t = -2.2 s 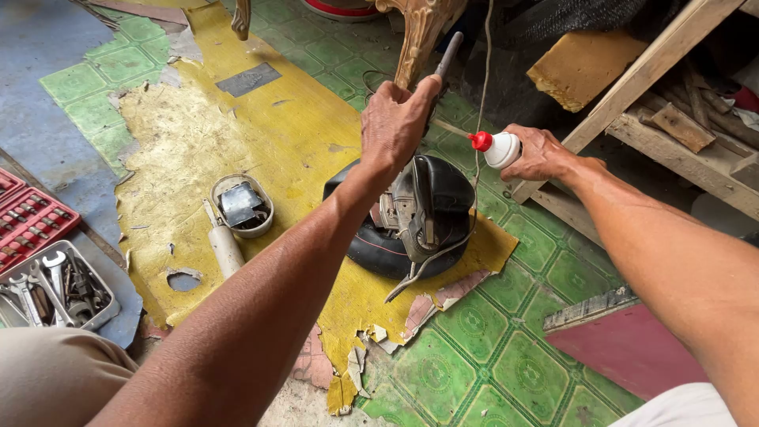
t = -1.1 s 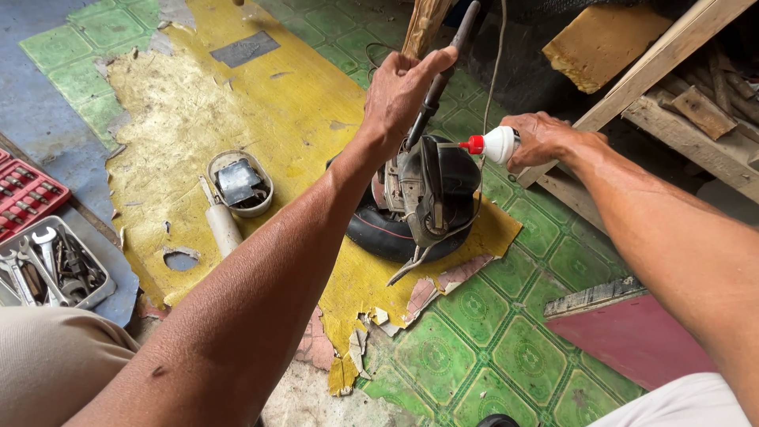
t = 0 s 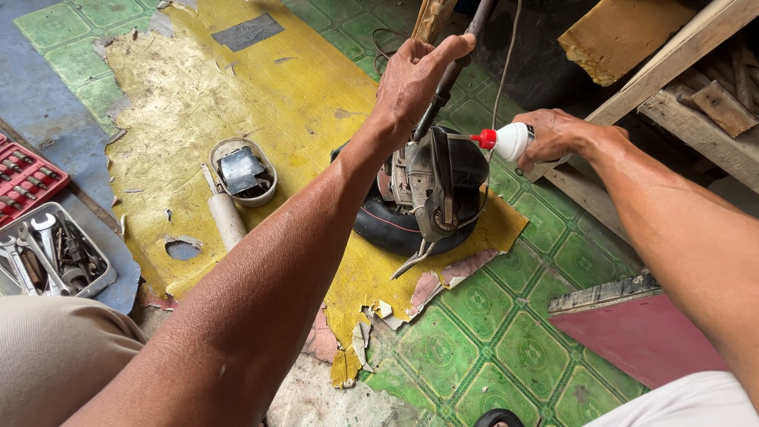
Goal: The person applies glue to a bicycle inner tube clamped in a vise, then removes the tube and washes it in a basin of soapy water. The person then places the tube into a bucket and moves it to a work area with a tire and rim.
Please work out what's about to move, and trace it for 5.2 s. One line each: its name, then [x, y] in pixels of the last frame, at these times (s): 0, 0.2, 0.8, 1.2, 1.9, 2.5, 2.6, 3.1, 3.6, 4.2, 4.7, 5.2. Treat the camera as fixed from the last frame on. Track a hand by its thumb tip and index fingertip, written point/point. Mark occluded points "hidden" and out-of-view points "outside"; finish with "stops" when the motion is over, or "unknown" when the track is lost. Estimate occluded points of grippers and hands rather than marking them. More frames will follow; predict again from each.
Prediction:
white squeeze bottle with red cap: [512, 141] [513, 146] [527, 152] [535, 183] [533, 193] stops
left hand: [463, 50]/[441, 59] [462, 50]/[444, 61] [461, 48]/[442, 57] [463, 45]/[443, 52] [464, 44]/[445, 51] [465, 38]/[455, 40] [466, 40]/[456, 42] [472, 45]/[461, 49] [473, 46]/[461, 47] [468, 39]/[457, 48] [471, 36]/[449, 78] [469, 38]/[438, 79]
right hand: [524, 174]/[512, 143] [524, 178]/[517, 151] [518, 182]/[514, 150] [526, 198]/[534, 179] [524, 219]/[529, 240] outside/[476, 9] outside/[475, 8] [478, 5]/[481, 14] [478, 9]/[479, 16] [474, 7]/[476, 22] [464, 4]/[469, 22] [465, 8]/[466, 21]

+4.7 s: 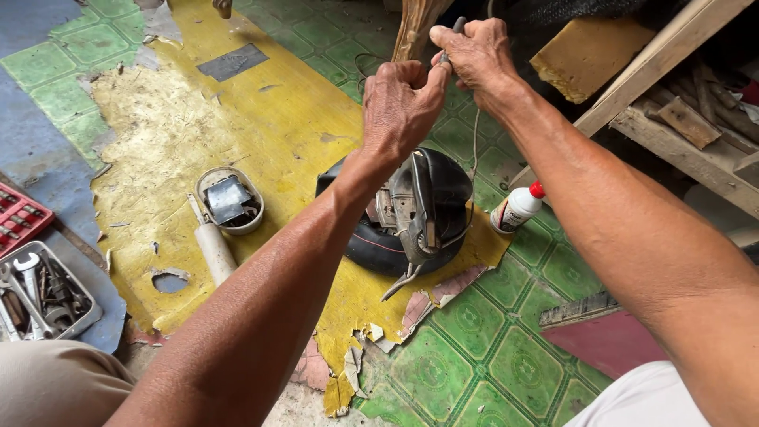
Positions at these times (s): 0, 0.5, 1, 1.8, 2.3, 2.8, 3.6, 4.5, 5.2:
left hand: [444, 65]/[426, 104] [443, 67]/[416, 105] [442, 65]/[422, 105] [442, 67]/[426, 104] [474, 95]/[426, 109] [447, 60]/[428, 69] [446, 59]/[426, 88] [447, 58]/[432, 93] [447, 57]/[429, 95]
right hand: [437, 33]/[444, 49] [439, 36]/[441, 49] [440, 35]/[445, 49] [440, 35]/[444, 49] [440, 31]/[445, 50] [467, 24]/[459, 52] [482, 63]/[472, 95] [492, 83]/[482, 114] [490, 84]/[478, 116]

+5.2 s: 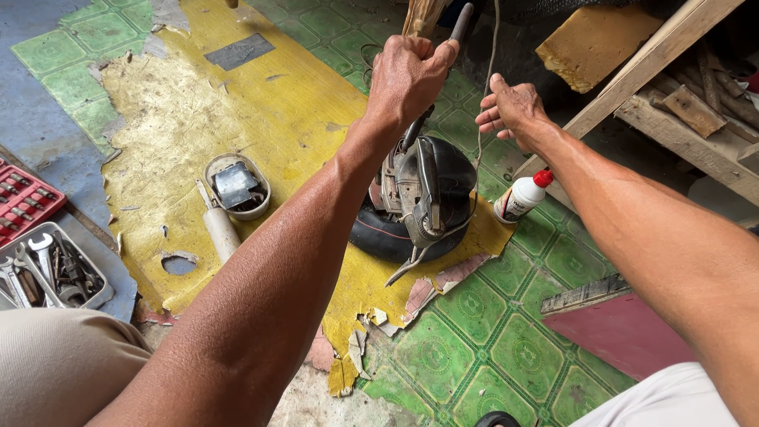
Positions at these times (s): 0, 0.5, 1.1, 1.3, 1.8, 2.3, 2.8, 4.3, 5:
white squeeze bottle with red cap: [521, 197] [521, 197] [521, 197] [521, 196] [527, 131] [507, 122] [485, 128] [510, 59] [510, 61]
left hand: [453, 44]/[435, 82] [454, 42]/[435, 83] [453, 43]/[432, 85] [452, 44]/[433, 87] [452, 47]/[435, 88] [454, 53]/[433, 75] [465, 51]/[442, 76] [459, 47]/[452, 32] [453, 47]/[445, 34]
right hand: [496, 73]/[483, 105] [491, 106]/[481, 139] [509, 228]/[532, 223] [504, 213]/[525, 198] [502, 146]/[527, 107] [516, 147]/[501, 115] [510, 151]/[487, 121] [482, 70]/[489, 49] [478, 75]/[490, 50]

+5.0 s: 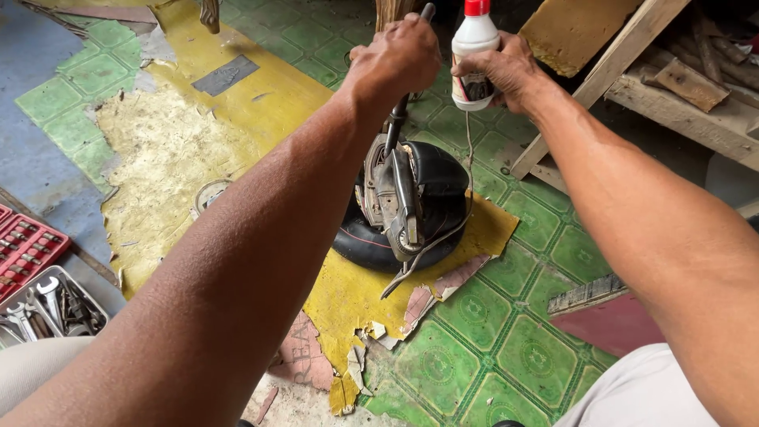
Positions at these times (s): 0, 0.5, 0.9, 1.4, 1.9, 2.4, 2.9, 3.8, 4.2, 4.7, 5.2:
white squeeze bottle with red cap: [474, 59] [470, 67] [477, 64] [495, 59] [506, 104] [507, 108] [504, 112] [506, 123] [503, 127] stops
left hand: [424, 49]/[416, 35] [430, 39]/[414, 27] [412, 67]/[396, 62] [404, 81]/[412, 39] [410, 95]/[407, 36] [405, 100]/[399, 38] [409, 87]/[399, 42] [412, 88]/[403, 40] [412, 86]/[405, 39] [410, 87]/[402, 41] [404, 91]/[404, 40]
right hand: [455, 72]/[467, 45] [453, 82]/[463, 58] [460, 82]/[469, 58] [482, 88]/[485, 48] [483, 127]/[495, 89] [482, 128]/[493, 92] [481, 137]/[490, 96] [489, 157]/[497, 112] [491, 163]/[496, 117] stops

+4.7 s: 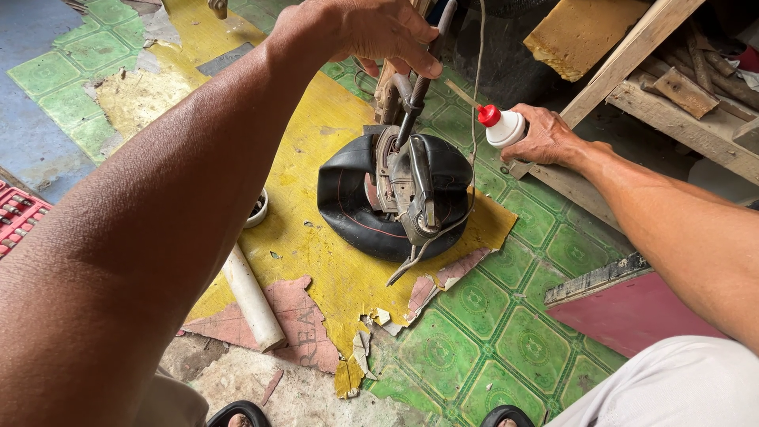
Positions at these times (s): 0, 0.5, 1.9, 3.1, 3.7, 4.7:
white squeeze bottle with red cap: [505, 130] [506, 129] [479, 140] [527, 166] [514, 181] [514, 181]
left hand: [433, 77]/[424, 33] [424, 82]/[425, 33] [439, 80]/[436, 35] [433, 78]/[426, 35] [436, 77]/[428, 36] [443, 81]/[435, 59]
right hand: [499, 163]/[501, 120] [499, 161]/[501, 118] [497, 165]/[482, 136] [515, 175]/[526, 156] [497, 173]/[509, 189] [428, 2]/[432, 21]

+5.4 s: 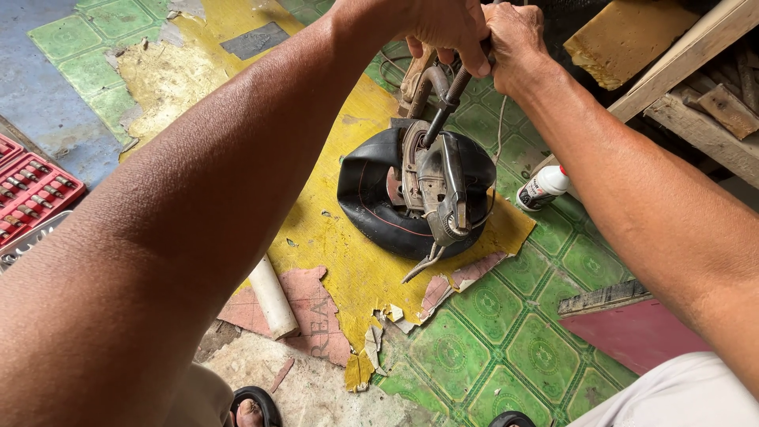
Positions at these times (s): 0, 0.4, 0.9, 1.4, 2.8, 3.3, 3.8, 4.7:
metal rod handle of the vise: [466, 71] [467, 69] [468, 69] [466, 72] [472, 56] [476, 53] [476, 51] [477, 46]
left hand: [482, 79]/[475, 53] [483, 79]/[475, 57] [482, 79]/[476, 56] [484, 79]/[478, 51] [479, 57]/[460, 59] [477, 53]/[463, 89] [482, 44]/[467, 91] [485, 37]/[457, 95]
right hand: [471, 1]/[471, 20] [468, 12]/[476, 25] [470, 12]/[474, 25] outside/[472, 9] outside/[475, 38] [495, 59]/[477, 94] [513, 145]/[509, 173] [522, 195]/[541, 188]

